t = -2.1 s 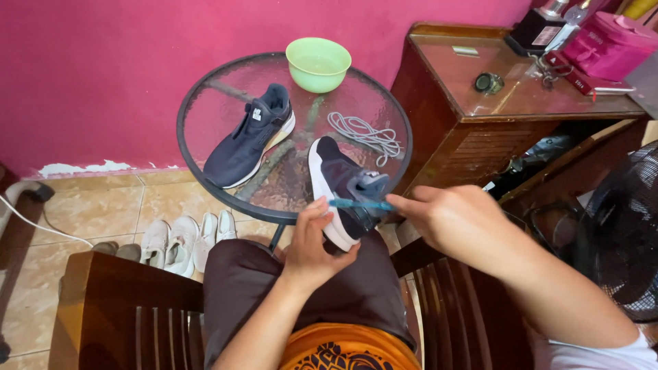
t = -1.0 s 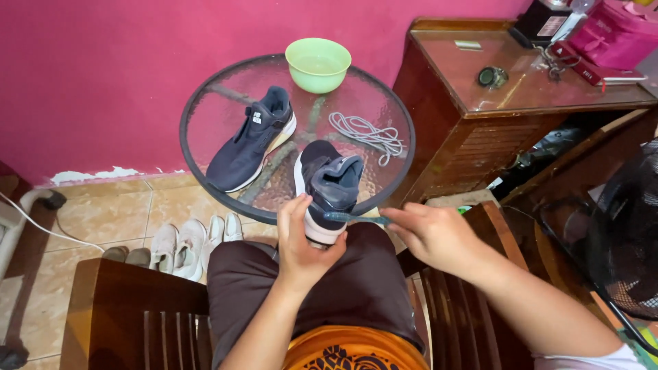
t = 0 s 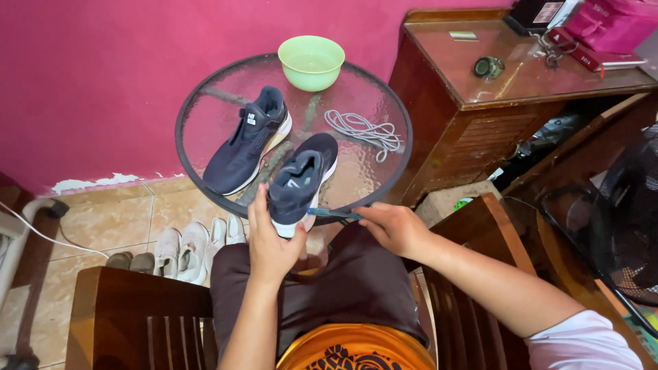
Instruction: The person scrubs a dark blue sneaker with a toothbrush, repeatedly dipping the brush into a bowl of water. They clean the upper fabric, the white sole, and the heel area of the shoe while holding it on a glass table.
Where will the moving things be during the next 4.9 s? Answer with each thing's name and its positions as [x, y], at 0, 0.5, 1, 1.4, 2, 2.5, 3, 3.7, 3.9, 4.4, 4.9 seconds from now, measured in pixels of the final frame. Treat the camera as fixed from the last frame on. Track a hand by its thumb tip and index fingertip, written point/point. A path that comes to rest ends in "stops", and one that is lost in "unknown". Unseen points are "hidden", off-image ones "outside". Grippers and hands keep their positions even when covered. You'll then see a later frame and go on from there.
dark blue sneaker with white sole: [304, 181] [306, 178] [309, 178] [310, 177] [309, 165] [305, 154] [306, 165] [319, 126] [323, 133] [325, 141] [328, 145]
blue toothbrush: [337, 214] [346, 192] [348, 178] [378, 129] [347, 84] [325, 62] [338, 64] [341, 145] [345, 158] [365, 154] [353, 193]
left hand: [300, 226]/[261, 184] [309, 211]/[268, 177] [308, 209]/[277, 180] [309, 212]/[288, 187] [306, 209]/[299, 198] [323, 168]/[304, 160] [314, 152]/[298, 182] [326, 171]/[318, 184] [334, 185]/[322, 199] [337, 194]/[324, 210] [351, 210]/[329, 212]
right hand: [361, 220]/[356, 210] [369, 208]/[357, 195] [374, 194]/[365, 181] [400, 150]/[390, 137] [366, 98]/[361, 90] [347, 53]/[344, 60] [359, 66]/[357, 75] [368, 168]/[360, 168] [371, 178]/[358, 165] [408, 171]/[391, 161] [396, 196]/[376, 191]

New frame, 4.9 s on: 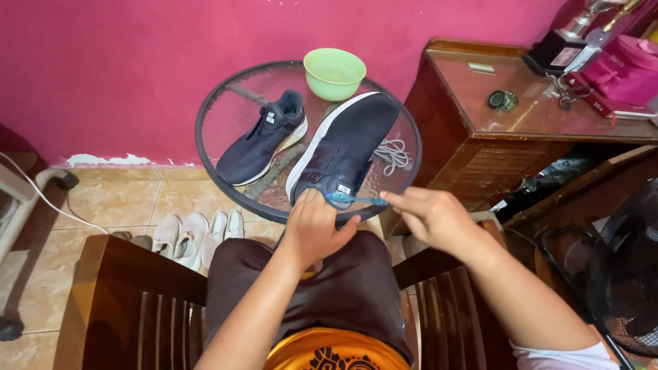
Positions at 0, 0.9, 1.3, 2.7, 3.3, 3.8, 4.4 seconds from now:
dark blue sneaker with white sole: [342, 150] [341, 160] [347, 163] [364, 189] [359, 189] [360, 188] [354, 179]
blue toothbrush: [360, 199] [371, 187] [364, 190] [357, 198] [384, 194] [377, 196] [351, 214]
left hand: [356, 215]/[334, 214] [353, 241]/[334, 218] [318, 206]/[327, 180] [306, 188]/[357, 186] [293, 187]/[345, 182] [307, 188]/[353, 186] [294, 191]/[336, 179]
right hand: [401, 208]/[382, 200] [407, 203]/[389, 193] [397, 206]/[384, 196] [402, 206]/[378, 193] [416, 200]/[407, 193] [411, 202]/[402, 194] [384, 220]/[375, 211]

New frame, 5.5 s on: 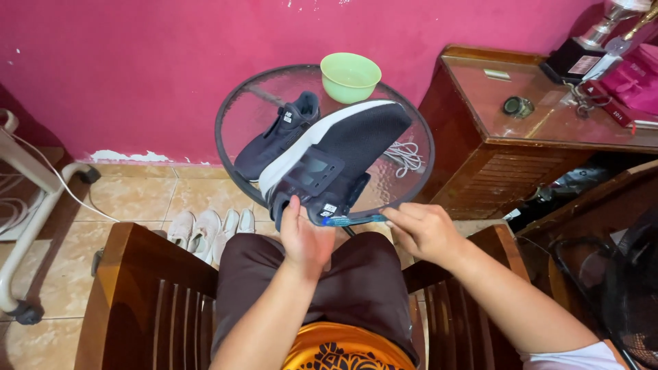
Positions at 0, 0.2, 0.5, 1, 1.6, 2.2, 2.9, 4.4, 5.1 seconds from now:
dark blue sneaker with white sole: [335, 161] [338, 162] [338, 160] [345, 167] [341, 174] [345, 185] [359, 202] [353, 200] [353, 200]
blue toothbrush: [357, 220] [344, 228] [344, 226] [366, 217] [358, 219] [376, 205] [376, 217] [378, 204] [379, 194]
left hand: [289, 190]/[316, 167] [286, 192]/[319, 169] [287, 199]/[313, 172] [289, 208]/[320, 181] [298, 210]/[323, 183] [339, 202]/[330, 204] [356, 193]/[337, 191] [344, 186]/[348, 191] [349, 167]/[349, 188]
right hand: [391, 223]/[384, 215] [379, 231]/[372, 224] [379, 230]/[374, 222] [400, 223]/[392, 216] [395, 222]/[382, 211] [407, 209]/[399, 201] [403, 215]/[393, 211] [401, 209]/[397, 202] [402, 201]/[401, 194]

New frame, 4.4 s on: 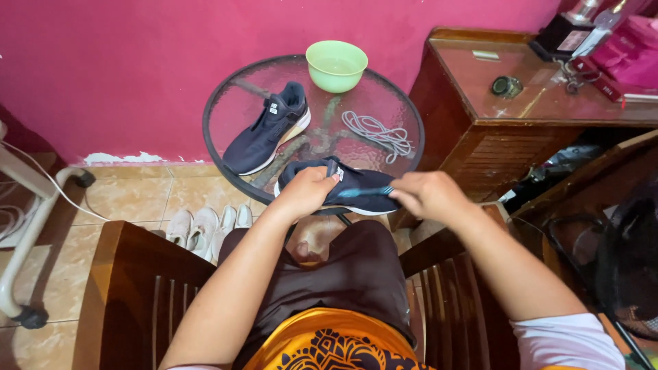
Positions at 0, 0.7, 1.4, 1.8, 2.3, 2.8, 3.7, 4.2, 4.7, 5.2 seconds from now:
dark blue sneaker with white sole: [343, 189] [342, 188] [349, 192] [340, 183] [359, 168] [358, 165] [354, 158] [354, 162] [353, 159] [358, 164]
blue toothbrush: [368, 191] [369, 182] [368, 180] [362, 176] [368, 166] [371, 166] [364, 168] [370, 164] [358, 171] [371, 165]
left hand: [334, 175]/[339, 180] [335, 156]/[338, 176] [338, 171]/[332, 172] [328, 169]/[336, 167] [343, 169]/[352, 165] [339, 174]/[344, 159] [349, 176]/[343, 145] [357, 177]/[347, 149] [349, 185]/[344, 157] [336, 191]/[341, 155]
right hand: [392, 195]/[387, 188] [392, 187]/[391, 180] [392, 184]/[389, 178] [386, 186]/[383, 180] [391, 182]/[388, 172] [395, 179]/[392, 171] [387, 184]/[385, 177] [390, 181]/[388, 172] [382, 186]/[377, 180] [393, 180]/[389, 172]

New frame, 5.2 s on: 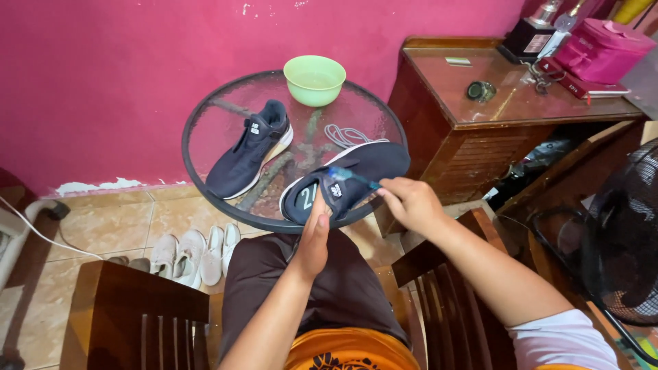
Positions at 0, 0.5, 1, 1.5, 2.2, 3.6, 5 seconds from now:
dark blue sneaker with white sole: [345, 182] [343, 179] [350, 187] [350, 189] [349, 194] [351, 195] [350, 190]
blue toothbrush: [358, 179] [353, 195] [353, 194] [361, 181] [367, 177] [358, 186] [356, 194]
left hand: [325, 212]/[327, 173] [319, 216]/[328, 171] [327, 229]/[326, 185] [332, 229]/[327, 182] [366, 212]/[342, 175] [340, 203]/[333, 171] [337, 200]/[324, 171]
right hand: [380, 192]/[376, 185] [380, 204]/[375, 196] [380, 209]/[376, 203] [387, 197]/[389, 191] [390, 191]/[387, 184] [384, 197]/[376, 190] [382, 199]/[372, 190]

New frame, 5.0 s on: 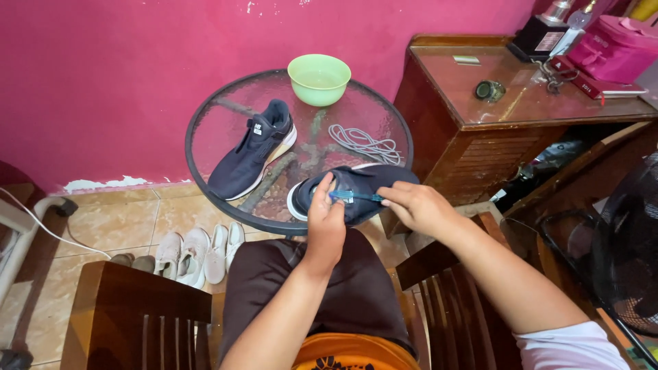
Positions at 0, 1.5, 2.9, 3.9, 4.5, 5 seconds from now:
dark blue sneaker with white sole: [354, 192] [350, 191] [353, 190] [349, 186] [339, 186] [347, 186]
blue toothbrush: [360, 196] [360, 198] [373, 191] [370, 201] [368, 203] [350, 230]
left hand: [340, 203]/[328, 172] [323, 203]/[316, 175] [365, 180]/[350, 192] [301, 186]/[342, 187] [293, 205]/[327, 182] [278, 206]/[319, 186]
right hand: [386, 202]/[376, 193] [386, 204]/[376, 197] [392, 206]/[384, 198] [391, 211]/[386, 202] [391, 214]/[388, 205] [378, 233]/[375, 224]

